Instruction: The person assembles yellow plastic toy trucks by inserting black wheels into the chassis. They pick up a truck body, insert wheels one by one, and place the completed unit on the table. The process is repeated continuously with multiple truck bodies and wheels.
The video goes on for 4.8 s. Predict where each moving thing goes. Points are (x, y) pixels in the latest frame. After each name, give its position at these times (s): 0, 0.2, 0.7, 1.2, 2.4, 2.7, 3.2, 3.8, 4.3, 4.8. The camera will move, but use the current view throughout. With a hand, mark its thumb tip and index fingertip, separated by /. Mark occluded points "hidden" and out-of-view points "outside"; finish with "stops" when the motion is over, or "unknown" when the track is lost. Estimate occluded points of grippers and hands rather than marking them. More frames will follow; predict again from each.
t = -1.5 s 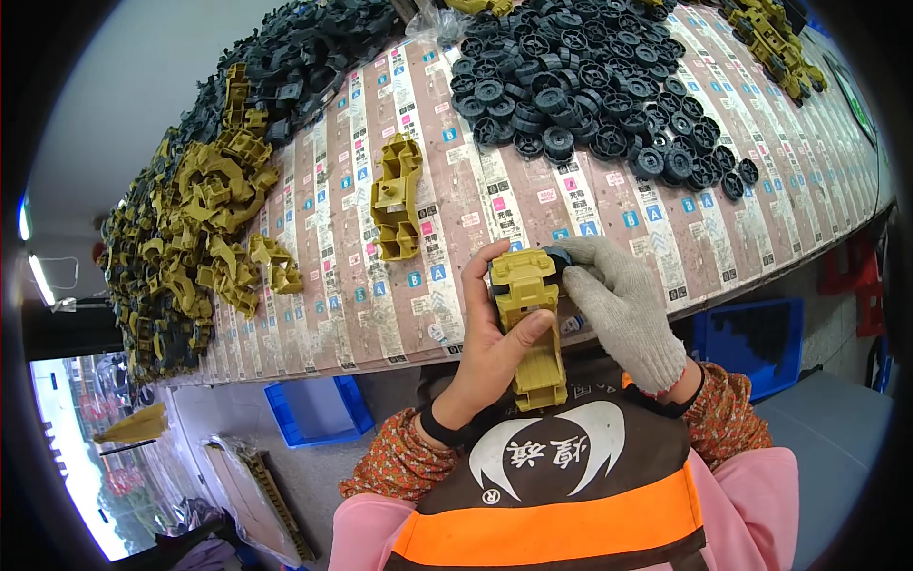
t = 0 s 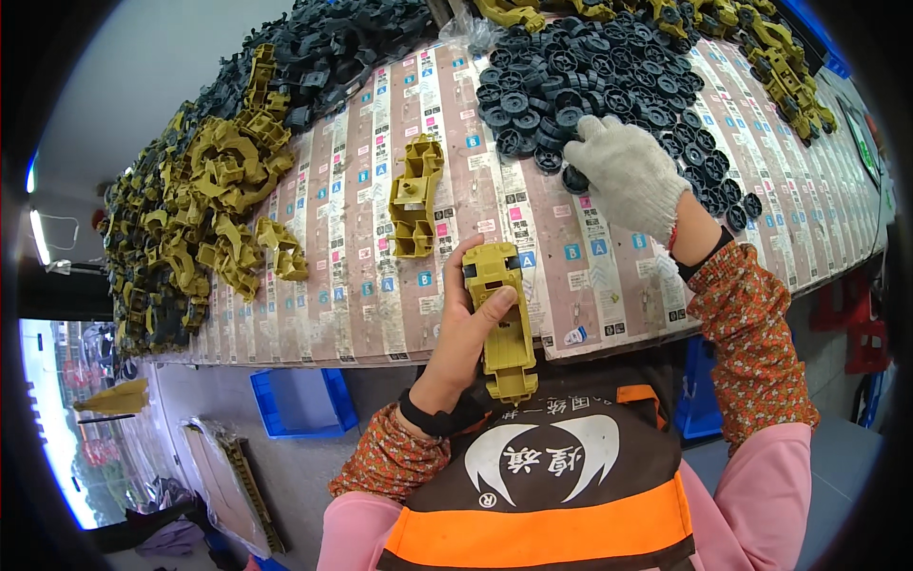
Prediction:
yellow toy truck body: (501, 320) (494, 318) (497, 313) (510, 322) (455, 296) (447, 247) outside hidden hidden hidden
yellow toy truck body: (415, 196) (415, 196) (415, 196) (415, 196) (415, 196) (415, 196) (415, 196) (415, 196) (423, 224) (447, 297)
black toy wheel: (514, 263) (502, 258) (502, 246) (522, 254) hidden hidden hidden hidden hidden hidden
black toy wheel: hidden (594, 220) (578, 251) (553, 272) (544, 344) hidden hidden hidden hidden hidden
black toy wheel: (575, 180) (575, 180) (575, 180) (575, 180) (575, 180) (575, 180) (575, 180) (575, 180) (576, 180) (580, 200)
left hand: (512, 291)/(479, 239) (500, 284)/(473, 239) (488, 273)/(473, 237) (496, 282)/(477, 232) (468, 287)/(370, 247) (456, 236)/(368, 210) (367, 262)/(357, 239) (432, 186)/(389, 153) (385, 201)/(427, 170) (427, 257)/(456, 238)
right hand: (601, 176)/(589, 160) (609, 220)/(603, 200) (587, 267)/(578, 233) (567, 285)/(552, 249) (542, 359)/(518, 285) (486, 331)/(498, 244) outside (623, 118)/(613, 94) (595, 187)/(594, 170) (584, 202)/(586, 182)

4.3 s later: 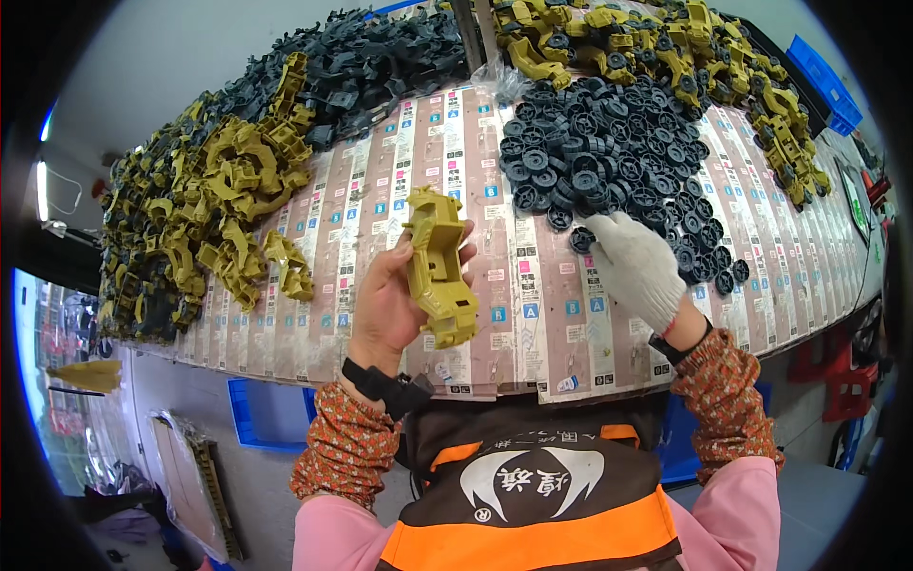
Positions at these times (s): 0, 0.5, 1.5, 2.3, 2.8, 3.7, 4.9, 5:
yellow toy truck body: (439, 267) (454, 338) (513, 361) (513, 353) (508, 351) (490, 341) (518, 406) (550, 359)
black toy wheel: (582, 240) (584, 259) (539, 336) (533, 307) (521, 305) (492, 285) hidden hidden
black toy wheel: hidden hidden hidden (656, 255) (649, 253) (548, 376) hidden hidden
left hand: (409, 242)/(448, 215) (442, 300)/(467, 283) (532, 355)/(501, 313) (524, 331)/(511, 301) (506, 316)/(509, 304) (483, 313)/(482, 297) (532, 367)/(521, 317) (481, 312)/(524, 286)
right hand: (598, 247)/(599, 231) (586, 260)/(590, 242) (549, 351)/(544, 319) (674, 254)/(673, 239) (664, 258)/(661, 242) (560, 385)/(551, 350) (594, 411)/(597, 362) (627, 386)/(622, 357)

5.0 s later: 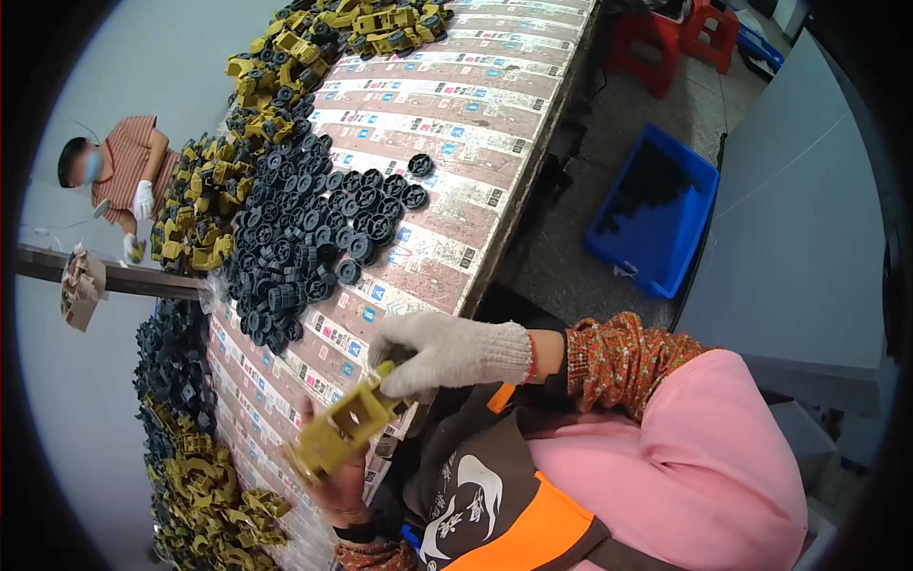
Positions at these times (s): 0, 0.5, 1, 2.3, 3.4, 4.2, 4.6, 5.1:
yellow toy truck body: (347, 425) (350, 428) (360, 427) (373, 404) (327, 419) (316, 419) (304, 434) (252, 310)
black toy wheel: (414, 196) (414, 196) (415, 196) (351, 360) (297, 379) (292, 374) (286, 403) (225, 300)
black toy wheel: hidden hidden hidden hidden (337, 325) (357, 405) (340, 414) (277, 339)
left hand: (283, 449)/(309, 398) (314, 426)/(323, 393) (335, 425)/(342, 401) (379, 395)/(328, 372) (299, 409)/(311, 391) (313, 408)/(283, 403) (321, 417)/(267, 431) (276, 419)/(245, 408)
right hand: (389, 391)/(383, 369) (415, 291)/(409, 280) (422, 200)/(430, 186) (362, 371)/(341, 355) (350, 334)/(330, 318) (376, 414)/(352, 398) (368, 441)/(329, 406) (268, 329)/(283, 321)

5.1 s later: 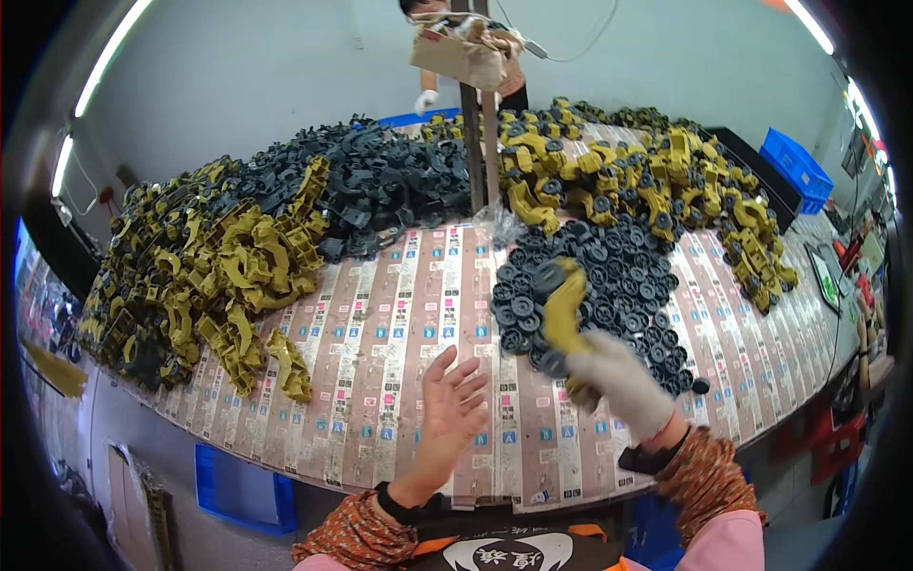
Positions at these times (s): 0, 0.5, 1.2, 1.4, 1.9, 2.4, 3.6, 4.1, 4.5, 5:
yellow toy truck body: hidden hidden (272, 329) (285, 326) (388, 344) (413, 366) (411, 438) (503, 468) (507, 471) (517, 477)
yellow toy truck body: (290, 365) (290, 365) (290, 365) (290, 365) (359, 409) (378, 364) stops
yellow toy truck body: hidden hidden hidden hidden (343, 376) (390, 362) stops
black toy wheel: (699, 385) (699, 385) (699, 385) (699, 385) (699, 385) (699, 385) (706, 385) (562, 429) (549, 440) (539, 429)
left hand: (484, 407)/(449, 348) (323, 387)/(320, 375) (249, 298)/(236, 293) (275, 295)/(257, 288) (397, 342)/(389, 311) (374, 384)/(372, 374) (431, 438)/(436, 406) (520, 452)/(507, 423) (526, 467)/(506, 423) (538, 488)/(527, 442)
right hand: (571, 358)/(565, 356) (656, 181)/(651, 176) (553, 454)/(546, 429) (555, 450)/(547, 425) (554, 441)/(544, 418) (555, 445)/(547, 419) (704, 386)/(704, 379) (566, 437)/(565, 413) (554, 459)/(554, 428) (566, 475)/(557, 451)

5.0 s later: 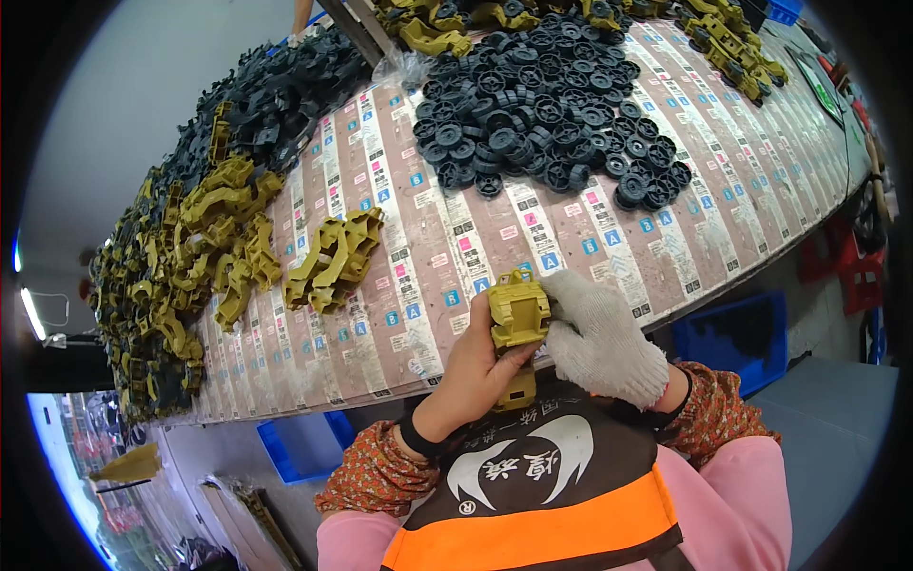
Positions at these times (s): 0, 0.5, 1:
yellow toy truck body: (516, 331) (485, 309) (462, 300)
black toy wheel: (505, 269) (495, 259) (452, 247)
black toy wheel: (631, 190) (629, 195) (529, 318)
left hand: (533, 341)/(505, 288) (488, 287)/(477, 263) (458, 279)/(451, 262)
right hand: (558, 319)/(539, 291) (641, 195)/(628, 165) (539, 333)/(525, 299)

